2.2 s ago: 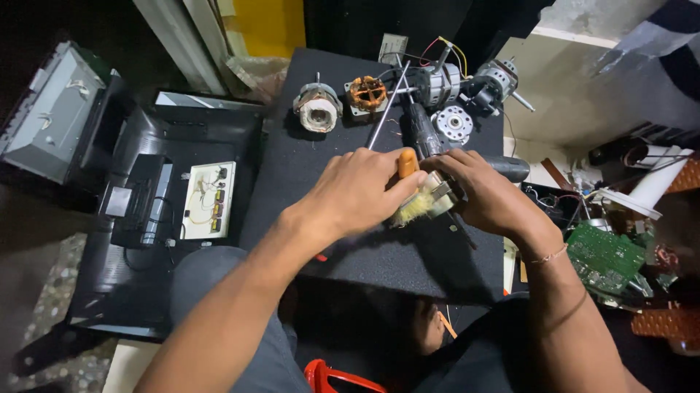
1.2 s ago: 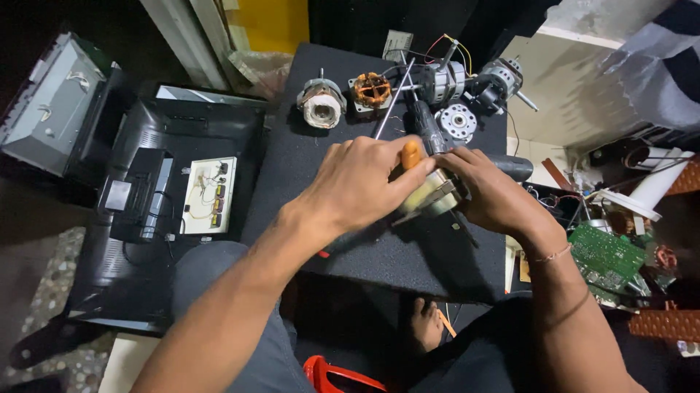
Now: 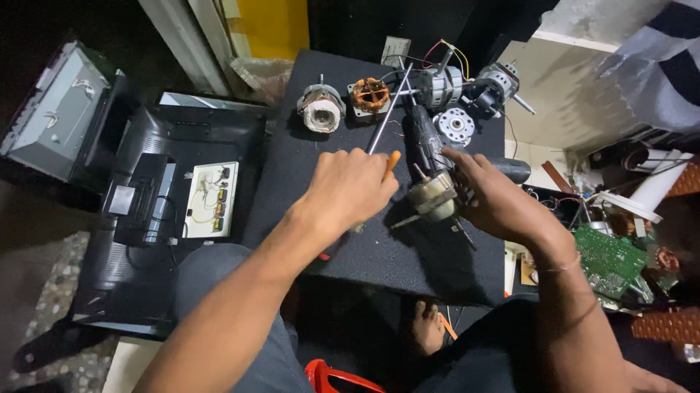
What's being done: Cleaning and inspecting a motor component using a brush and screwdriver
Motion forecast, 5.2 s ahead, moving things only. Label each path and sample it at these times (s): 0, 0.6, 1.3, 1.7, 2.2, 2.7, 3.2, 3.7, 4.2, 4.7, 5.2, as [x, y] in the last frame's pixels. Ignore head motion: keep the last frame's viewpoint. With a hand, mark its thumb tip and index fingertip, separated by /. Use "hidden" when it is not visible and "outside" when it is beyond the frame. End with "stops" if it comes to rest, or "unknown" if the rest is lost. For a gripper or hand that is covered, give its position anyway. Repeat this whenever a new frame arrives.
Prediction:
orange-handled paintbrush: [378, 188] [385, 171] [414, 158] [377, 167] [374, 148] [366, 130] [393, 136] [410, 149] [425, 164] [420, 168] [438, 171]
brass-coloured metal fan motor with shaft: [434, 198] [434, 194] [425, 196] [441, 184] [450, 172] [449, 172] [455, 181] [455, 184] [466, 179] [460, 181] [455, 182]
left hand: [385, 174]/[371, 180] [395, 157]/[376, 169] [419, 143]/[421, 160] [400, 148]/[374, 165] [390, 140]/[369, 156] [376, 107]/[370, 124] [391, 115]/[398, 132] [418, 151]/[414, 152] [421, 179]/[429, 162] [415, 179]/[427, 167] [435, 181]/[442, 170]
right hand: [464, 212]/[447, 152] [412, 223]/[429, 166] [429, 202]/[420, 178] [448, 195]/[437, 167] [469, 166]/[447, 159] [483, 135]/[436, 134] [485, 136]/[446, 132] [481, 146]/[444, 145] [492, 139]/[456, 138] [485, 143]/[450, 141] [482, 145]/[443, 147]

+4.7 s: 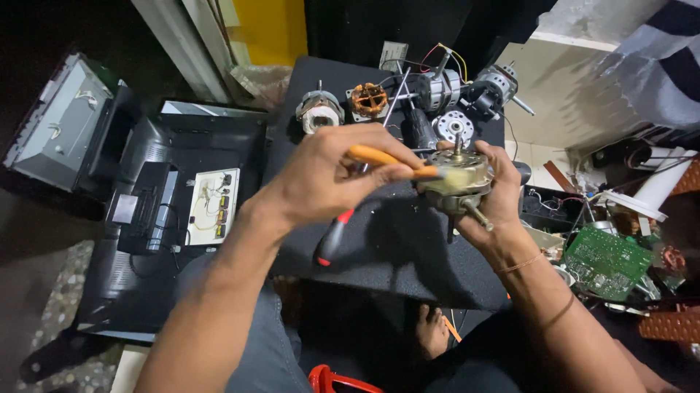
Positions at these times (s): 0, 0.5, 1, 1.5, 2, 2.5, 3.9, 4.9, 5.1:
orange-handled paintbrush: [413, 169] [432, 172] [434, 185] [395, 163] [421, 176] [429, 184] [383, 202] [365, 181] [363, 177]
brass-coloured metal fan motor with shaft: [457, 181] [452, 183] [449, 184] [449, 182] [446, 185] [450, 184] [448, 186] [432, 156] [426, 142]
left hand: [409, 180]/[421, 168] [430, 182]/[436, 171] [437, 191]/[443, 185] [398, 155]/[396, 166] [420, 173]/[421, 175] [439, 187]/[435, 182] [420, 142]/[410, 182] [384, 132]/[383, 158] [380, 128]/[383, 152]
right hand: [481, 142]/[445, 142] [477, 145]/[439, 147] [466, 148]/[446, 153] [472, 143]/[440, 147] [469, 147]/[436, 150] [468, 149]/[439, 151] [478, 137]/[423, 146] [508, 150]/[460, 149] [515, 141]/[445, 142]

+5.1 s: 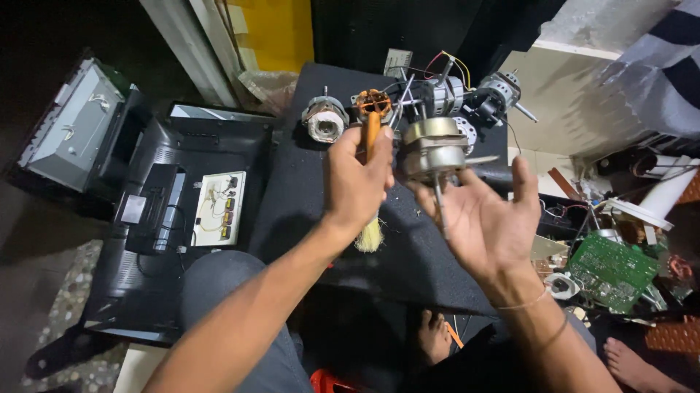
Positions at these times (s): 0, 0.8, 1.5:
orange-handled paintbrush: [371, 182] [419, 179] [428, 187]
brass-coloured metal fan motor with shaft: [433, 150] [448, 172] [450, 182]
left hand: [388, 134]/[391, 158] [422, 177]/[414, 175] [444, 207]/[441, 184]
right hand: [521, 150]/[452, 150] [493, 149]/[438, 164] [469, 171]/[450, 153]

